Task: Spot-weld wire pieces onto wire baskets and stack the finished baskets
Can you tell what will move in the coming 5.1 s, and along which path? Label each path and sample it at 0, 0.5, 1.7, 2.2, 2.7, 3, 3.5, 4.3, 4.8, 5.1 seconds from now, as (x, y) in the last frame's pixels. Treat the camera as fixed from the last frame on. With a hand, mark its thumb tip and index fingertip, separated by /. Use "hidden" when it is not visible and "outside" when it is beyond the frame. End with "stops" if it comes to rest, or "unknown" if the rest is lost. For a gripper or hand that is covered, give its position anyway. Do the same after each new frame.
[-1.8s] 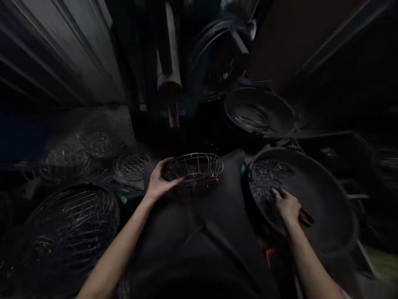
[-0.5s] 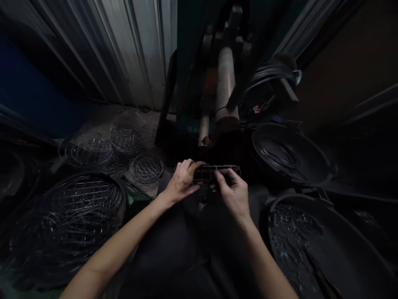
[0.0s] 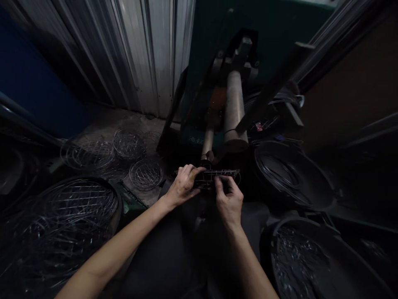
round wire basket: (210, 179) (211, 174) (218, 214) (216, 213) (222, 214) (217, 200) (213, 189) (208, 177) (208, 176) (209, 173)
small bent wire piece: hidden hidden hidden hidden (232, 212) (224, 195) (216, 184) (214, 173) (215, 172) (214, 169)
left hand: (197, 186)/(205, 169) (199, 181)/(203, 164) (210, 220)/(215, 186) (198, 213)/(199, 188) (206, 218)/(216, 197) (203, 205)/(211, 186) (199, 194)/(206, 176) (198, 183)/(203, 166) (198, 182)/(204, 164) (198, 180)/(204, 162)
right hand: (217, 178)/(215, 181) (215, 172)/(213, 175) (276, 267)/(278, 266) (302, 279)/(302, 280) (230, 214)/(229, 218) (222, 200)/(220, 204) (217, 187)/(215, 191) (214, 174)/(213, 178) (215, 173)/(214, 176) (214, 170)/(213, 174)

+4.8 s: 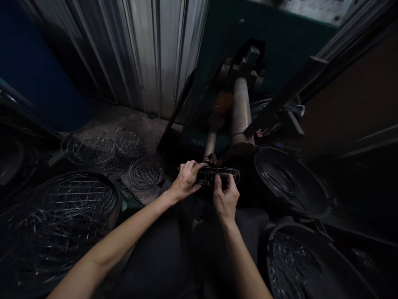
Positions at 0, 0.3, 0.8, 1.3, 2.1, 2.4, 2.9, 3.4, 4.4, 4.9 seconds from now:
round wire basket: (211, 177) (211, 174) (211, 170) (225, 217) (219, 211) (213, 200) (209, 186) (210, 177) (211, 171) (222, 222)
small bent wire piece: hidden hidden hidden hidden (243, 230) (224, 197) (217, 183) (217, 173) hidden hidden
left hand: (200, 182)/(207, 165) (200, 180)/(207, 163) (198, 175)/(205, 160) (208, 217)/(225, 192) (203, 212)/(210, 191) (205, 201)/(214, 188) (196, 189)/(208, 176) (203, 181)/(208, 168) (201, 177)/(208, 163) (207, 225)/(225, 198)
right hand: (218, 175)/(216, 177) (218, 172)/(216, 175) (222, 177)/(221, 177) (270, 276)/(270, 272) (242, 231)/(239, 231) (222, 198)/(221, 203) (216, 184)/(216, 188) (216, 174)/(215, 176) (227, 181)/(227, 177) (269, 275)/(270, 273)

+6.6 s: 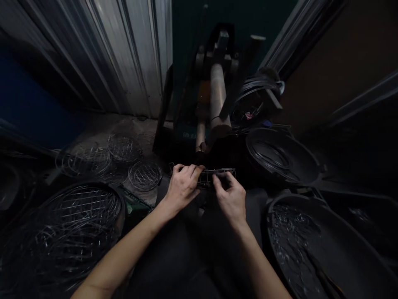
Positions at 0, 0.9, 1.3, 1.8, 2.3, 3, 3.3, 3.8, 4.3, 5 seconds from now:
round wire basket: (205, 177) (202, 162) (201, 160) (208, 168) (215, 207) (214, 202) (216, 204) (220, 208) (221, 209) (209, 191)
small bent wire piece: (214, 174) (207, 158) (206, 157) hidden hidden hidden hidden hidden hidden hidden
small bent wire piece: hidden hidden hidden hidden hidden hidden hidden (243, 222) (232, 208) hidden
left hand: (198, 187)/(204, 168) (196, 171)/(198, 155) (195, 168)/(198, 151) (196, 175)/(199, 157) (206, 217)/(206, 179) (204, 214)/(204, 177) (204, 218)/(215, 188) (203, 211)/(216, 193) (202, 210)/(219, 192) (194, 198)/(204, 178)
right hand: (214, 175)/(213, 178) (207, 159)/(207, 162) (206, 157)/(207, 161) (246, 184)/(248, 185) (274, 257)/(273, 258) (296, 256)/(287, 251) (294, 249)/(301, 248) (246, 227)/(241, 221) (233, 209)/(230, 205) (231, 219)/(229, 220)

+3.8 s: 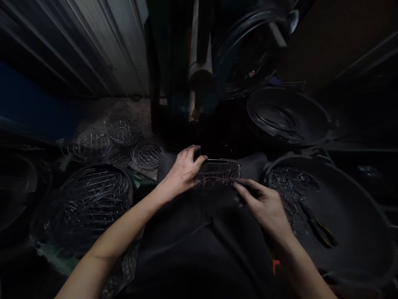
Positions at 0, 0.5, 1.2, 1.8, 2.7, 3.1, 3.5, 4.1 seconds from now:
round wire basket: (213, 172) (213, 172) (200, 156) (151, 139) (200, 161) (217, 169) (204, 165) (203, 160)
small bent wire piece: (234, 181) (223, 169) hidden hidden hidden hidden hidden hidden
left hand: (197, 176)/(208, 158) (196, 175)/(210, 157) (186, 165)/(193, 144) (149, 162)/(135, 130) unknown
right hand: (236, 184)/(233, 180) (223, 170)/(221, 168) (221, 179)/(221, 180) (217, 168)/(216, 161) (267, 194)/(271, 194) (287, 205)/(286, 203) (267, 205)/(270, 203) (269, 209)/(272, 207)

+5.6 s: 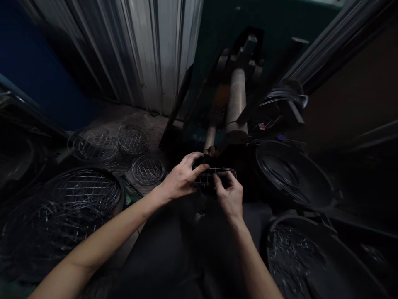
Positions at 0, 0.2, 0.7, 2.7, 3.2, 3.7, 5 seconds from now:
round wire basket: (210, 178) (210, 174) (211, 167) (207, 229) (207, 229) (207, 229) (213, 234)
round barred wire grate: hidden hidden hidden hidden (75, 209) (133, 168) (221, 232)
small bent wire piece: (215, 173) (214, 169) (215, 162) hidden hidden hidden hidden
left hand: (198, 183)/(209, 167) (199, 179)/(209, 163) (200, 170)/(209, 155) (130, 209)/(126, 200) (60, 195)/(63, 196) (97, 179)/(90, 174) (208, 198)/(212, 195)
right hand: (214, 174)/(214, 178) (214, 170)/(214, 174) (214, 162)/(213, 165) unknown

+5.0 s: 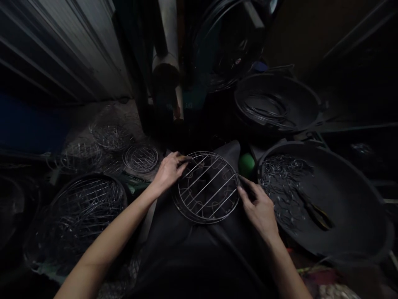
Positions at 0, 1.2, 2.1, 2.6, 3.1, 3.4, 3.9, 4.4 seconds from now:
round wire basket: (206, 189) (205, 188) (204, 186) (206, 186) (210, 188) (209, 189) (211, 181) (209, 164)
round barred wire grate: (208, 185) (208, 185) (209, 184) (211, 184) (211, 187) (210, 188) (208, 180) (210, 160)
left hand: (188, 162)/(193, 158) (188, 169)/(185, 148) (190, 161)/(190, 144) (179, 156)/(178, 142) (165, 182)/(162, 166) (177, 184)/(167, 161) (174, 187)/(163, 152) (175, 156)/(158, 127)
right hand: (240, 187)/(239, 177) (235, 186)/(243, 173) (244, 190)/(248, 173) (243, 189)/(246, 172) (235, 187)/(243, 173) (234, 189)/(238, 177) (237, 186)/(241, 175) (240, 165)/(241, 157)

